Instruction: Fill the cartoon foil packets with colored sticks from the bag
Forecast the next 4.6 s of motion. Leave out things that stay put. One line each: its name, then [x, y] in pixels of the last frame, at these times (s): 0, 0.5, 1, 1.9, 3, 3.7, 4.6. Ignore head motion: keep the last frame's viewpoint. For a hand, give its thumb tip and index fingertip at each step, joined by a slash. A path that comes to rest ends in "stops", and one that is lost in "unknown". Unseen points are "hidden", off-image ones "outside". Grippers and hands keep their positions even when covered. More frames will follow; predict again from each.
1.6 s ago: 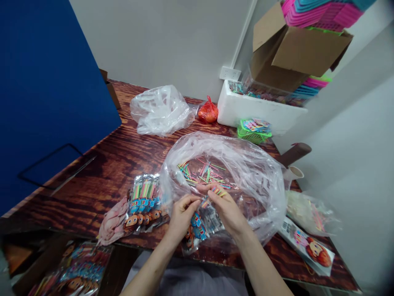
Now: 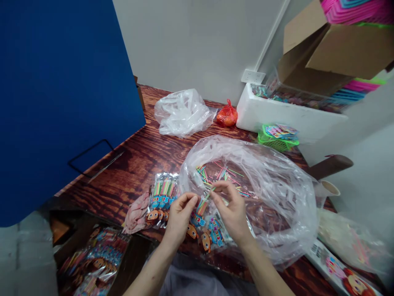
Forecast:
cartoon foil packet: [197, 218] [162, 201] [161, 200] [157, 199] stops
cartoon foil packet: hidden hidden hidden [224, 227] [210, 208] [207, 219] [208, 228]
bunch of colored sticks: [201, 206] [164, 189] [165, 188] [161, 187] stops
bunch of colored sticks: hidden [201, 170] [208, 168] [257, 210] [251, 217] [246, 215] [242, 196]
left hand: [198, 198]/[199, 202] [161, 184]/[162, 187] [158, 186]/[156, 180] [220, 220]/[216, 206] [213, 195]/[209, 198] [211, 203]/[209, 212] [213, 207]/[212, 216]
right hand: [211, 194]/[212, 190] [200, 169]/[206, 170] [207, 171]/[205, 173] [253, 209]/[247, 209] [248, 217]/[241, 213] [243, 214]/[235, 210] [237, 195]/[233, 194]

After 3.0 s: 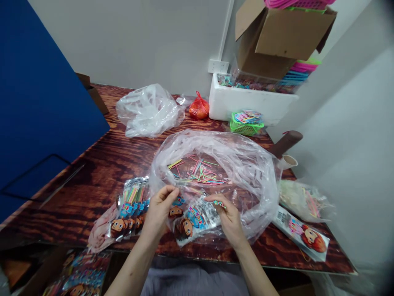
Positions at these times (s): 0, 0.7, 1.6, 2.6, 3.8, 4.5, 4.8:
cartoon foil packet: [179, 206] [179, 216] [180, 225] [176, 220] [132, 202] [130, 202] [127, 204]
bunch of colored sticks: [219, 204] [214, 203] [206, 187] [175, 209] [133, 192] stops
bunch of colored sticks: hidden hidden hidden hidden [170, 163] [176, 165] [182, 160]
left hand: [179, 191]/[178, 195] [181, 200]/[180, 209] [181, 204]/[182, 212] [177, 206]/[180, 200] [129, 188]/[131, 189] [130, 191]/[122, 182] [129, 192]/[120, 181]
right hand: [215, 204]/[208, 203] [211, 203]/[203, 201] [202, 187]/[199, 186] [182, 194]/[175, 195] [174, 162]/[172, 160] [181, 164]/[178, 166] [184, 162]/[183, 164]

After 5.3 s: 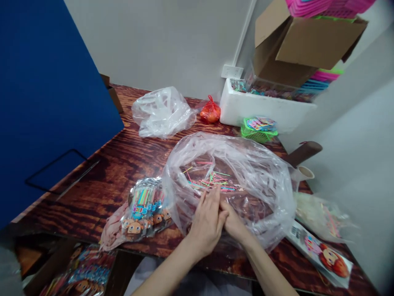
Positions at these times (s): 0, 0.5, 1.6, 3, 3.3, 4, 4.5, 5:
cartoon foil packet: hidden [211, 221] [205, 215] [201, 216] [196, 213] [208, 222] [206, 224] [197, 236]
bunch of colored sticks: [215, 181] [242, 203] [247, 208] [243, 211] [241, 211] [240, 184] [221, 200] [199, 227]
left hand: [222, 211]/[220, 187] [208, 221]/[204, 210] [201, 204]/[207, 197] [199, 203]/[197, 202] [194, 201]/[193, 203] [210, 211]/[215, 211] [206, 212]/[210, 211] [196, 212]/[200, 207]
right hand: [213, 205]/[208, 205] [239, 204]/[234, 206] [245, 202]/[244, 200] [236, 209]/[230, 209] [234, 209]/[228, 209] [244, 179]/[242, 179] [221, 199]/[217, 190] [203, 217]/[193, 217]

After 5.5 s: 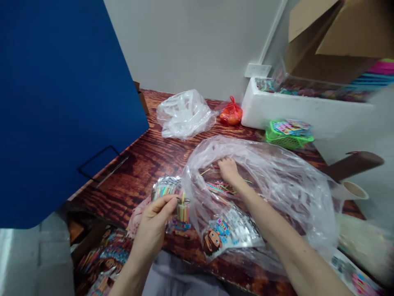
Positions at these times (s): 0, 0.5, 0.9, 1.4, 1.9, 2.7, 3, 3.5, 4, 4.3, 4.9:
cartoon foil packet: [182, 215] [186, 212] [181, 219] [158, 205] stops
stack of empty foil packets: [231, 232] [231, 232] [231, 232] [231, 232] [231, 232] [233, 246] [238, 248] [269, 243] [303, 237] [325, 233] [325, 233]
large clear bag of colored sticks: [259, 197] [259, 197] [259, 197] [259, 197] [259, 197] [259, 197] [264, 198] [271, 178] [264, 192] [252, 182] [257, 165]
bunch of colored sticks: [182, 210] [187, 203] [183, 212] [162, 193] [157, 191] stops
pink stick: hidden [203, 172] [182, 202] hidden hidden hidden hidden hidden hidden hidden hidden
left hand: [176, 201]/[179, 200] [181, 193]/[185, 193] [183, 198]/[185, 200] [155, 182]/[156, 184] [197, 203]/[197, 187] [199, 233]/[218, 216] [209, 222]/[216, 218] [212, 178]/[210, 184] [191, 201]/[212, 192] [199, 190]/[206, 192] [207, 169]/[206, 176]
right hand: [219, 165]/[217, 165] [209, 175]/[202, 175] [194, 197]/[185, 204] [213, 181]/[213, 184] [218, 191]/[218, 189] [241, 243]/[238, 227] [247, 249]/[248, 243] unknown

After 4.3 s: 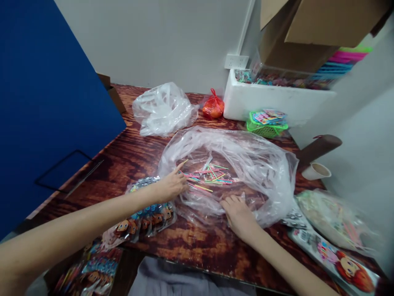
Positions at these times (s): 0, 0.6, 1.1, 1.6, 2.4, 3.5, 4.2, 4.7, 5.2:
cartoon foil packet: hidden hidden hidden hidden hidden hidden hidden [299, 214] [289, 210]
large clear bag of colored sticks: [227, 176] [228, 159] [232, 185] [223, 180] [219, 176] stops
bunch of colored sticks: hidden hidden hidden hidden [207, 172] [228, 167] [238, 187] stops
left hand: [180, 189]/[188, 190] [185, 167]/[185, 174] [189, 164]/[191, 162] [252, 260]/[259, 248] [239, 255]/[240, 241] [222, 194]/[224, 186] [231, 194]/[234, 179] [296, 207]/[309, 208] [304, 202]/[301, 201]
right hand: [228, 212]/[220, 208] [241, 175]/[236, 174] [217, 173]/[215, 171] [211, 172]/[214, 167] [212, 172]/[220, 168] [225, 160]/[225, 164] [222, 190]/[216, 191] unknown

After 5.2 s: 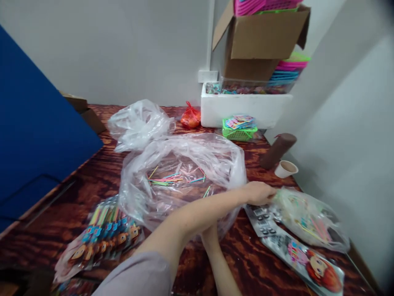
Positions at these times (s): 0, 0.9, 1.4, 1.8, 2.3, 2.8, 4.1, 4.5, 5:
cartoon foil packet: [259, 212] [162, 215] [155, 224] [158, 232] [157, 239] [153, 241] [76, 226] [68, 226] [41, 233]
cartoon foil packet: hidden hidden hidden hidden hidden hidden [263, 221] [264, 222] [213, 236]
bunch of colored sticks: [207, 194] [198, 199] [197, 200] [195, 200] [178, 193] [161, 208] [78, 217] [69, 218] [54, 219]
left hand: [271, 202]/[269, 201] [166, 206]/[167, 207] [156, 209]/[159, 211] [161, 216]/[165, 219] [163, 221]/[167, 229] [160, 222]/[166, 227] [79, 211]/[82, 212] [75, 208]/[80, 200] [153, 246]/[162, 220]
right hand: [203, 209]/[195, 206] [195, 209]/[192, 210] [194, 213]/[191, 215] [195, 213]/[191, 214] [188, 186]/[188, 187] [169, 201]/[169, 203] [264, 209]/[267, 208] [265, 208]/[269, 217] [219, 228]/[228, 231]

